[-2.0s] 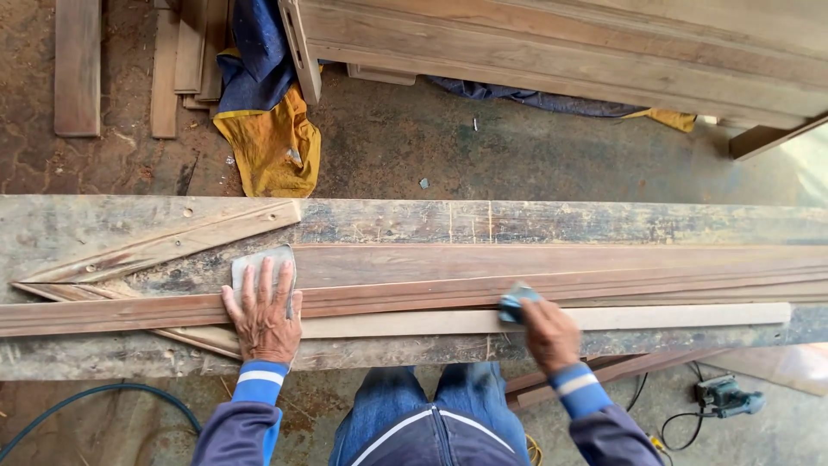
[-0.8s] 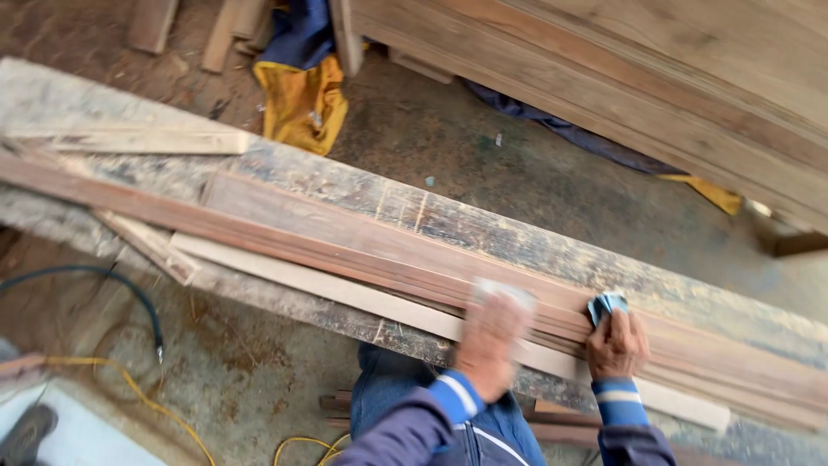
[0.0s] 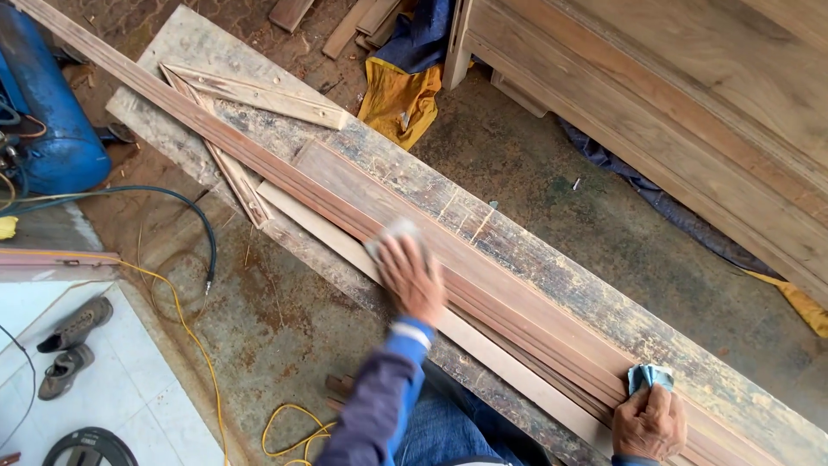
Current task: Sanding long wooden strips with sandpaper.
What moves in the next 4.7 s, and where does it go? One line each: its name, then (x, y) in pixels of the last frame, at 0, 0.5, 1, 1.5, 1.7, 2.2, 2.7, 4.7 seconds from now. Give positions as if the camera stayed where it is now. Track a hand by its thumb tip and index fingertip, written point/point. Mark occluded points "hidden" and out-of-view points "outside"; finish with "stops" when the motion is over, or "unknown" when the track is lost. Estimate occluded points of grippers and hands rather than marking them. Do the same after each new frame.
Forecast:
grey-white sandpaper sheet: (393, 242) (449, 288) (390, 246) (271, 158) (443, 292) (225, 122) (228, 118) hidden
folded blue sandpaper: (649, 381) (595, 363) (609, 377) (607, 373) (604, 383) (433, 271) (422, 265) (634, 430)
left hand: (434, 257)/(402, 234) (485, 319)/(465, 277) (432, 267)/(400, 239) (311, 173)/(283, 144) (412, 298)/(432, 266) (259, 149)/(246, 117) (261, 150)/(250, 115) unknown
right hand: (647, 387)/(646, 396) (596, 368)/(597, 368) (606, 369)/(602, 385) (610, 375)/(605, 397) (607, 385)/(602, 403) (427, 286)/(434, 265) (422, 281)/(422, 266) (604, 408)/(585, 414)

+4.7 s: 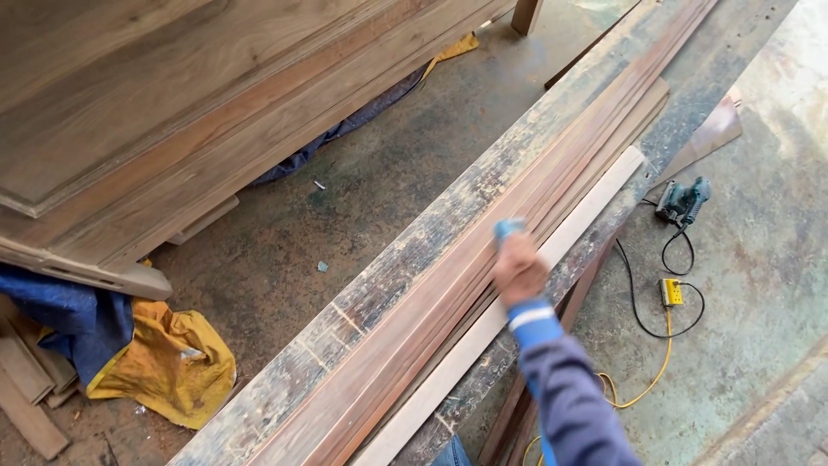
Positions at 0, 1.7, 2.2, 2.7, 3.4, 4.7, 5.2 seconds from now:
folded blue sandpaper: (510, 233) (547, 171) (541, 175) (513, 223) (504, 210) (525, 234) (509, 240)
right hand: (490, 250)/(493, 266) (548, 175)/(547, 195) (520, 190)/(526, 208) (512, 227)/(515, 235) (489, 232)/(496, 222) (539, 223)/(524, 216) (524, 233)/(521, 236)

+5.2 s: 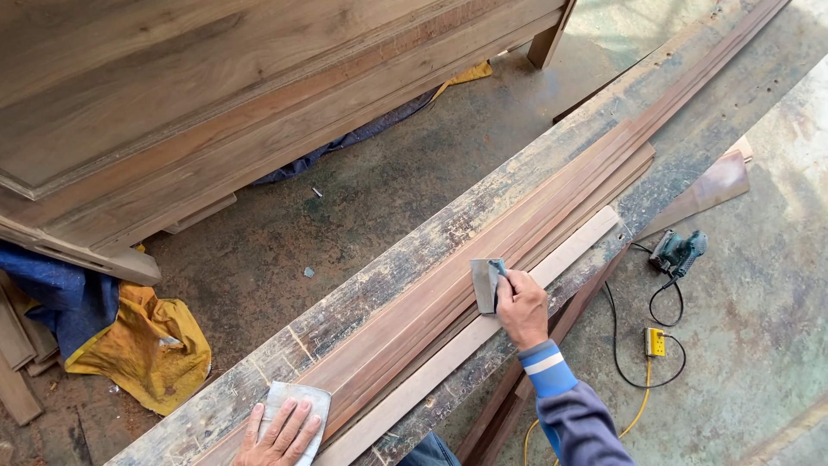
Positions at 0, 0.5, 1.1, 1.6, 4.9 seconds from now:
folded blue sandpaper: (488, 283) (486, 273) (476, 270) (496, 252) (446, 286)
right hand: (503, 278)/(501, 281) (497, 263)/(497, 253) (487, 270)/(482, 260) (486, 257)/(486, 250) (447, 281)/(464, 267)

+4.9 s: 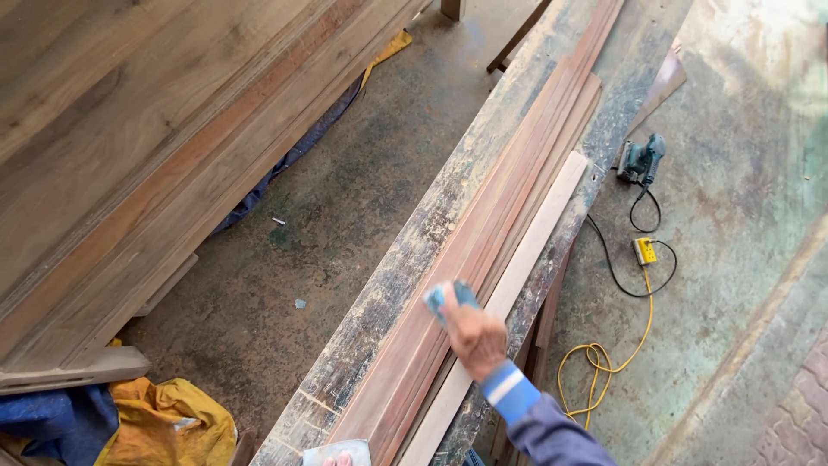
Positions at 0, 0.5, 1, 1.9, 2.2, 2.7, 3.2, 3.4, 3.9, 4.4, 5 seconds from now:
grey-white sandpaper sheet: hidden hidden hidden outside outside outside outside outside outside outside (364, 424)
folded blue sandpaper: (449, 302) (445, 337) (499, 240) (409, 392) (452, 318) (474, 283) (467, 295) (424, 365) (400, 415) (411, 370) (432, 339)
right hand: (449, 295)/(461, 276) (447, 343)/(436, 321) (507, 244)/(495, 232) (418, 406)/(404, 401) (444, 328)/(443, 328) (454, 289)/(456, 292) (456, 309)/(457, 311) (435, 374)/(420, 373) (416, 436)/(398, 432) (402, 390)/(399, 380) (439, 330)/(431, 320)

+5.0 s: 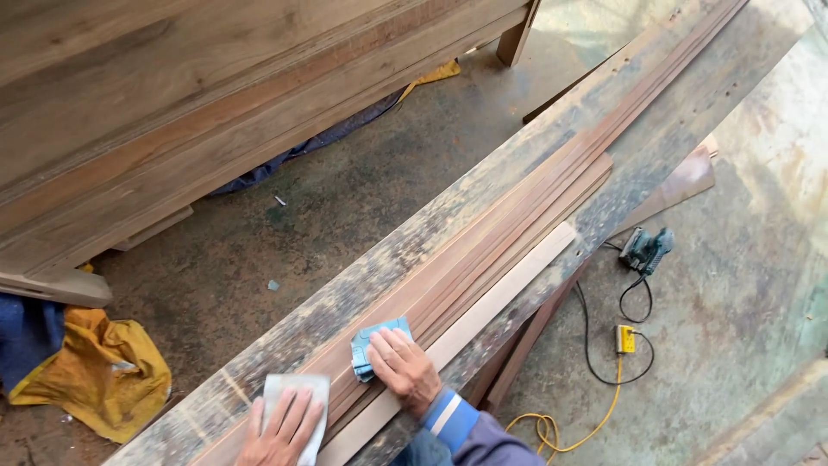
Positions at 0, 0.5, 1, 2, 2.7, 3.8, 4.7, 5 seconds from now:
grey-white sandpaper sheet: (295, 410) (284, 401) (315, 380) (391, 329) (389, 332) (387, 335) (410, 312) (517, 208)
folded blue sandpaper: (379, 348) (455, 278) (493, 237) (512, 221) (453, 282) (462, 261) (545, 169) (546, 173)
left hand: (301, 441)/(308, 409) (289, 406)/(306, 401) unknown
right hand: (389, 342)/(384, 329) (458, 274)/(459, 263) (486, 237)/(491, 227) (499, 233)/(501, 226) (458, 275)/(457, 265) (455, 264)/(457, 256) (553, 176)/(549, 168) (554, 176)/(549, 168)

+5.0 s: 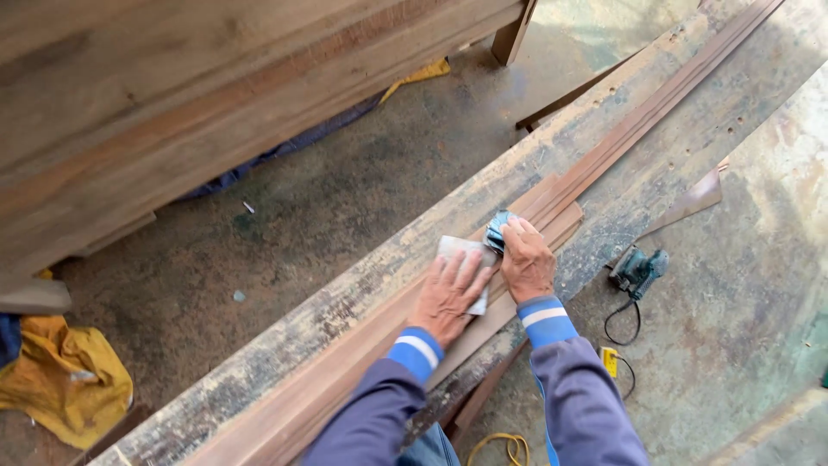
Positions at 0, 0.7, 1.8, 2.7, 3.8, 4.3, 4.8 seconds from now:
grey-white sandpaper sheet: (466, 269) (419, 306) outside outside (389, 331) (400, 319) outside
folded blue sandpaper: (501, 230) (500, 224) (393, 326) (322, 375) (467, 259) (456, 260) (421, 299)
left hand: (460, 307)/(480, 273) (402, 341)/(438, 306) outside outside (371, 373)/(406, 337) (396, 365)/(410, 327) outside
right hand: (509, 235)/(505, 225) (509, 229)/(504, 217) (388, 339)/(387, 322) (307, 385)/(305, 379) (476, 266)/(463, 252) (471, 264)/(455, 252) (421, 302)/(419, 305)

